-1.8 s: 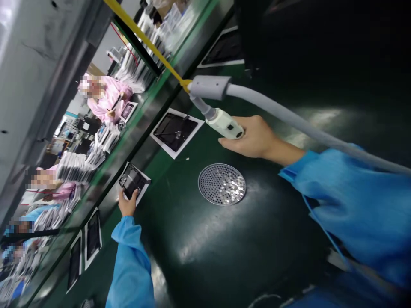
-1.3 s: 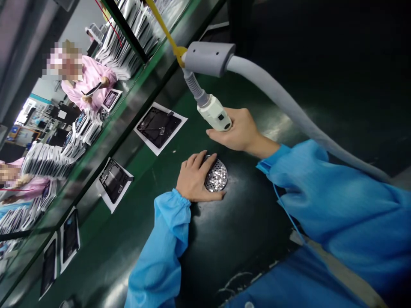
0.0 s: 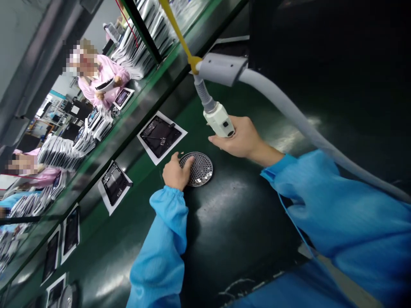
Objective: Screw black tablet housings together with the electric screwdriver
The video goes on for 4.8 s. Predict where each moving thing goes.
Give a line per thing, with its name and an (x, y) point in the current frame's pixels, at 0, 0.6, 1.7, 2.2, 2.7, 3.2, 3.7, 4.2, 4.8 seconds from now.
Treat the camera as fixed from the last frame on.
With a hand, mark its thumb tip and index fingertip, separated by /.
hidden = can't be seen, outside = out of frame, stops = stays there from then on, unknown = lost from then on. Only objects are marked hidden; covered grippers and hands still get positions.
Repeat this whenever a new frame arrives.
white electric screwdriver: (219, 121) (222, 116) (213, 122) (231, 114) (219, 145) (212, 147) (210, 148) (191, 154) (187, 160)
round perforated screw tray: (196, 169) (228, 185) stops
black tablet housing on white sheet: (161, 137) (161, 137) (154, 142) (166, 183) (162, 187) (160, 189) (160, 188) (162, 183) (161, 181)
left hand: (193, 158)/(181, 153) (242, 216)/(232, 193) (157, 161)/(158, 158) (183, 209)/(186, 205) (183, 205)/(187, 202) (186, 206)/(189, 203) (185, 206)/(188, 202) (168, 191)/(169, 189) (171, 177)/(166, 180)
right hand: (210, 139)/(215, 135) (216, 135)/(228, 130) (215, 132)/(213, 125) (210, 136)/(222, 130) (189, 168)/(197, 162) (189, 170)/(193, 163) (189, 170)/(192, 163) (180, 170)/(186, 168) (180, 173)/(191, 171)

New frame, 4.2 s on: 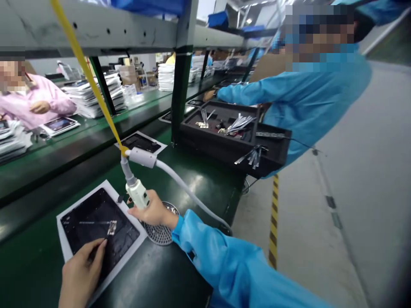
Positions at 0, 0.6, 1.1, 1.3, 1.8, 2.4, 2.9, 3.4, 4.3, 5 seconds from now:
white electric screwdriver: (138, 195) (135, 200) (133, 200) (133, 200) (131, 201) (133, 196) (154, 187) (132, 210) (121, 221) (154, 186)
black tablet housing on white sheet: (100, 233) (98, 230) (98, 230) (98, 229) (98, 231) (101, 233) (98, 244) (96, 244) (89, 245) (96, 242)
left hand: (104, 246)/(103, 244) (111, 225)/(100, 232) (115, 222)/(105, 228) (117, 222)/(108, 228) (114, 229)/(105, 236) (98, 241)/(96, 241) (99, 266)/(102, 263) (123, 255)/(126, 254) (119, 260)/(121, 260) (118, 258)/(116, 262)
right hand: (127, 212)/(133, 209) (127, 215)/(138, 212) (127, 214)/(139, 212) (128, 214)/(138, 212) (127, 214)/(137, 211) (127, 212)/(134, 210) (131, 212)/(135, 204) (105, 249)/(109, 236) (100, 258)/(100, 246) (127, 217)/(132, 211)

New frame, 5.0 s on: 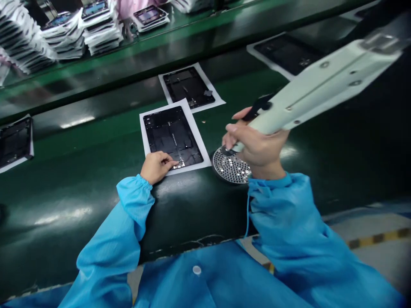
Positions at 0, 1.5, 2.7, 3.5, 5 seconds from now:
white electric screwdriver: (315, 90) (259, 116) (195, 129) (237, 135) (205, 142)
black tablet housing on white sheet: (172, 138) (188, 130) (161, 143) (144, 137) (100, 110)
black tablet housing on white sheet: (188, 87) (188, 87) (188, 87) (188, 87) (170, 103)
left hand: (176, 163)/(173, 164) (173, 160)/(171, 163) (159, 149)/(158, 152) (127, 146)/(122, 151) (164, 139)/(167, 140)
right hand: (220, 127)/(231, 121) (212, 138)/(221, 133) (163, 149)/(167, 142) (186, 154)/(190, 143) (185, 156)/(190, 150)

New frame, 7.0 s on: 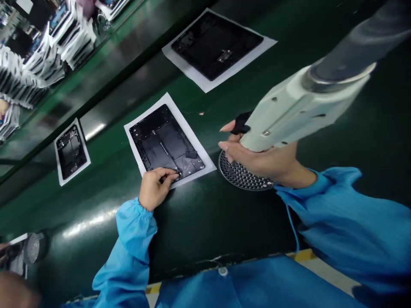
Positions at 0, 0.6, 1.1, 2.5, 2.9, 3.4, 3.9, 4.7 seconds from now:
white electric screwdriver: (292, 111) (194, 136) (193, 144) (312, 94) (305, 101) (297, 131) (179, 142) (195, 155)
black tablet housing on white sheet: (166, 145) (150, 160) (149, 159) (167, 151) (169, 147) (158, 153) (148, 162) (148, 168)
left hand: (175, 175)/(177, 176) (183, 170)/(177, 172) (179, 171)/(177, 172) (174, 170)/(171, 171) (171, 170)/(168, 172) (175, 172)/(173, 172) (172, 172)/(176, 174) (147, 173)/(144, 184)
right hand: (215, 146)/(222, 134) (161, 165)/(164, 155) (162, 171)/(166, 160) (224, 136)/(232, 129) (214, 144)/(227, 136) (217, 146)/(225, 131) (152, 172)/(156, 160) unknown

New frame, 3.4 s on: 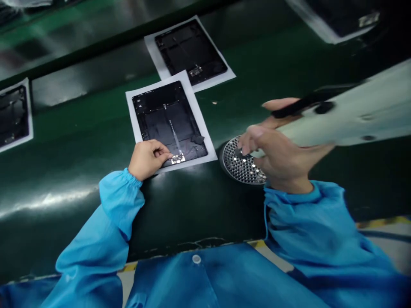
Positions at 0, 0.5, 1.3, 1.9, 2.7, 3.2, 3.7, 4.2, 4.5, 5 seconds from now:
white electric screwdriver: (350, 115) (203, 112) (208, 136) (210, 148) (300, 119) outside (333, 96) (330, 96) (326, 98) (338, 98)
black tablet housing on white sheet: (169, 124) (156, 131) (156, 137) (64, 83) (52, 92) stops
black tablet housing on white sheet: (190, 53) (190, 53) (190, 53) (190, 53) (142, 71) (160, 126) (162, 128) (161, 130) (160, 130) (163, 132)
left hand: (171, 155)/(169, 155) (168, 155)/(172, 158) (141, 150)/(135, 161) (44, 97)/(33, 92) (157, 94)/(163, 96) (171, 164)/(177, 160) (172, 152)/(171, 148) (172, 152)/(170, 149) (172, 154)/(169, 151) (173, 159)/(170, 160)
right hand: (244, 126)/(258, 110) (155, 146)/(163, 133) unknown

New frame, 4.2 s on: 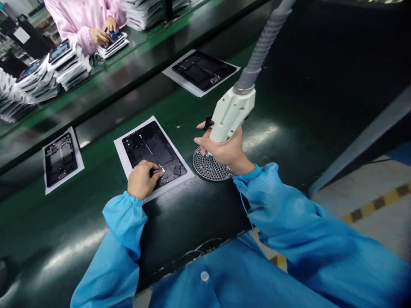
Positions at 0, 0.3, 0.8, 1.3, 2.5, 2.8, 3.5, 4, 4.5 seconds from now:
white electric screwdriver: (231, 114) (230, 115) (234, 115) (206, 123) (216, 117) (238, 101) (230, 102) (228, 108) (168, 142)
black tablet housing on white sheet: (153, 157) (154, 155) (156, 149) (148, 160) (149, 161) (151, 157) (155, 153) (150, 156) (145, 162)
left hand: (160, 173)/(159, 171) (161, 175)/(158, 173) (161, 178)/(160, 180) (168, 178)/(162, 180) (166, 185)/(165, 187) (168, 184)/(169, 185) (166, 186)/(164, 182) (168, 185)/(165, 179) (170, 185)/(171, 176)
right hand: (194, 139)/(199, 132) (191, 142)/(197, 134) (190, 145)/(197, 142) (162, 163)/(165, 152) (166, 156)/(173, 145) (194, 132)/(201, 123) (189, 133)/(195, 127) (188, 136)/(196, 128) (147, 169)/(147, 160)

